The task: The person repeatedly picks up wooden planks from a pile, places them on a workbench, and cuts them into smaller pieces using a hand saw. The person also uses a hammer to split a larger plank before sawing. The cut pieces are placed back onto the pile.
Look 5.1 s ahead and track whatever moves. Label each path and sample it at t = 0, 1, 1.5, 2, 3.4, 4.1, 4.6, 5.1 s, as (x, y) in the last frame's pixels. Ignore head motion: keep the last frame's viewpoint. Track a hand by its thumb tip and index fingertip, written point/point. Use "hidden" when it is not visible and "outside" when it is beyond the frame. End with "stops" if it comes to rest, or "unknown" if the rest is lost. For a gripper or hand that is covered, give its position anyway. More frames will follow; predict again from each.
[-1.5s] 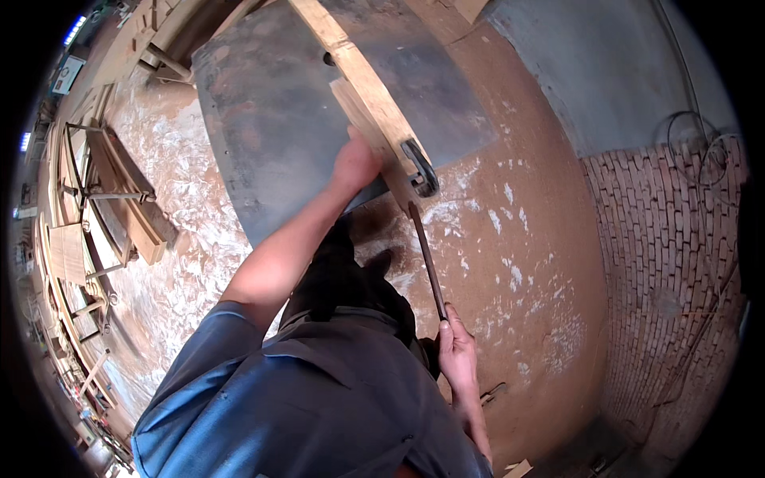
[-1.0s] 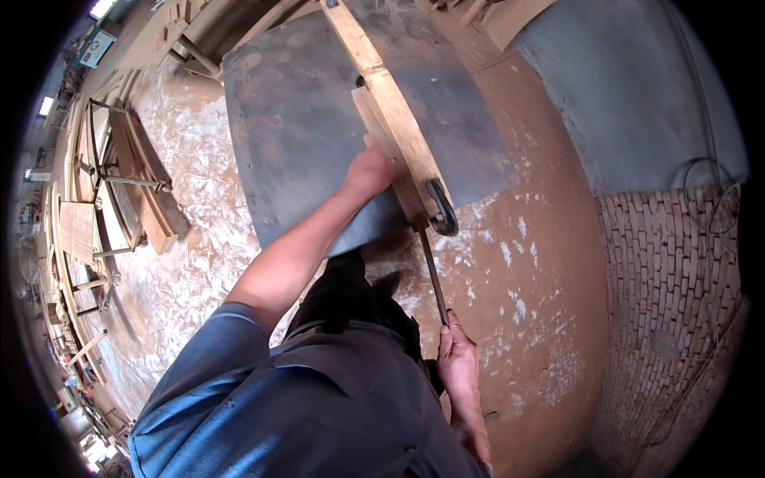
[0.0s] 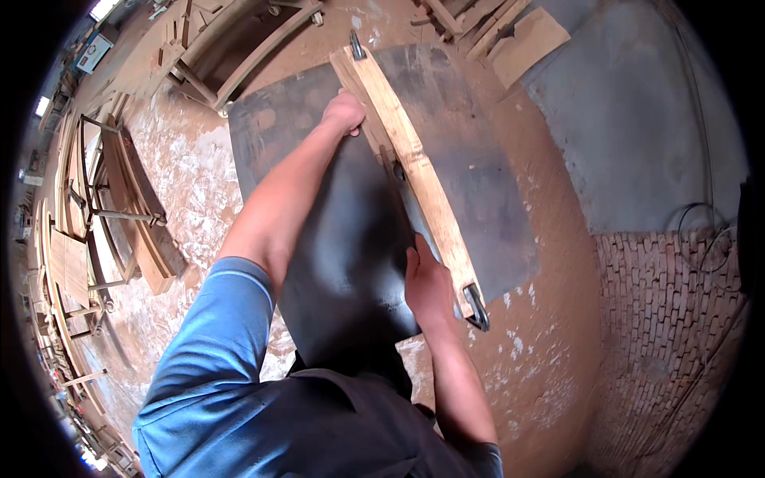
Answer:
grooved wooden rail with tenon ends: (365, 108) (175, 266) (134, 297) (113, 208) (68, 156) (26, 194) hidden (24, 204)
thin dark push stick: (400, 203) (266, 308) (148, 357) hidden hidden hidden hidden hidden
wide thin wooden panel: (69, 268) (69, 268) (69, 268) (69, 268) (59, 252) (52, 219) stops
left hand: (368, 109)/(347, 104) (190, 316)/(189, 279) (140, 343)/(137, 307) (103, 290)/(104, 284) (56, 268)/(59, 272) (56, 228)/(55, 231) stops
right hand: (414, 251)/(419, 237) (355, 306)/(361, 284) (137, 286)/(140, 290) (107, 197)/(112, 202) (65, 155)/(70, 158) unknown

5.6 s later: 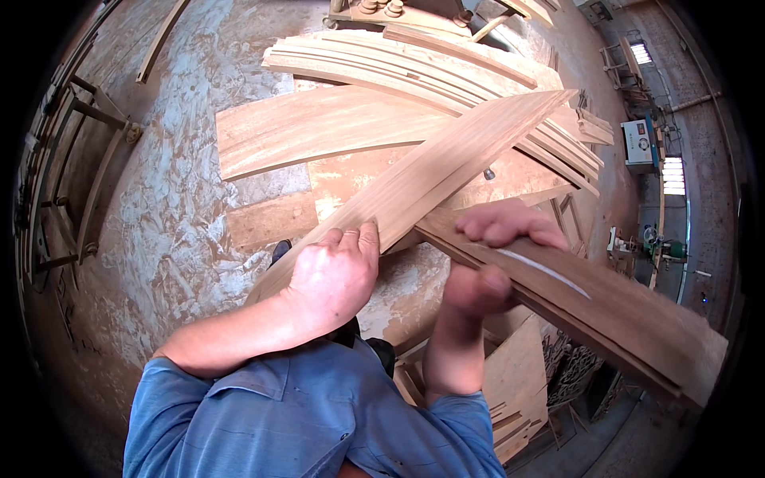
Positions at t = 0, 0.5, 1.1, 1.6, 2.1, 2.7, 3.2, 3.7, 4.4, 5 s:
grooved wooden rail with tenon ends: (562, 293) (517, 267) (493, 248) (493, 230) (492, 257) (495, 249) (499, 237) (494, 204) (474, 170) (501, 276)
wide thin wooden panel: (418, 182) (414, 181) (429, 166) (432, 161) (427, 171) (428, 169) (437, 162) (386, 193) (385, 189) (427, 182)
left hand: (357, 253)/(364, 222) (356, 255)/(361, 217) (352, 245)/(357, 214) (354, 238)/(355, 212) (357, 249)/(365, 214) (353, 248)/(362, 212) (351, 239)/(355, 214) (338, 232)/(343, 205) (339, 221)/(337, 202) (361, 257)/(370, 227)
right hand: (482, 298)/(545, 224) (407, 239)/(469, 195) (435, 253)/(502, 204) (431, 229)/(505, 178) (466, 295)/(525, 216) (446, 266)/(510, 221) (427, 226)/(496, 207) (417, 211)/(478, 170) (409, 202)/(499, 124) (503, 323)/(560, 249)

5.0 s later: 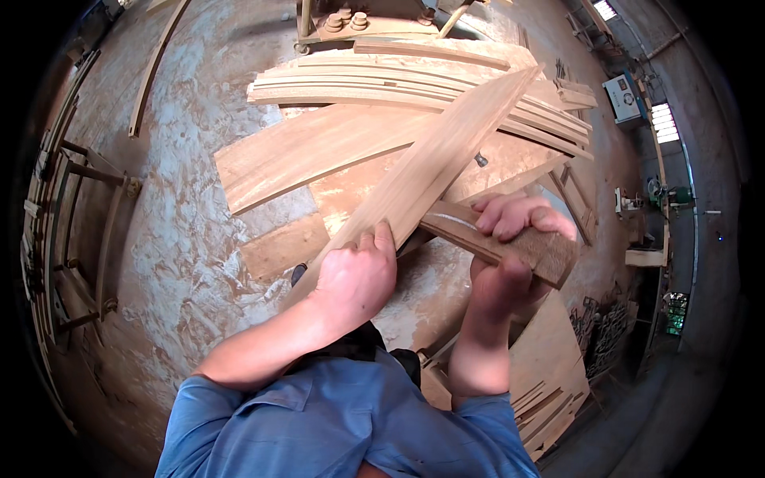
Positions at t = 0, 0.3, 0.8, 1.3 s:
grooved wooden rail with tenon ends: (496, 239) (499, 238) (560, 283) (571, 280)
wide thin wooden panel: (421, 177) (420, 175) (413, 185) (329, 164)
left hand: (374, 259)/(377, 229) (373, 260)/(375, 225) (377, 260)/(378, 224) (285, 162)/(286, 157)
right hand: (505, 279)/(547, 205) (466, 301)/(545, 194) (619, 380)/(638, 278) (651, 312)/(640, 271)

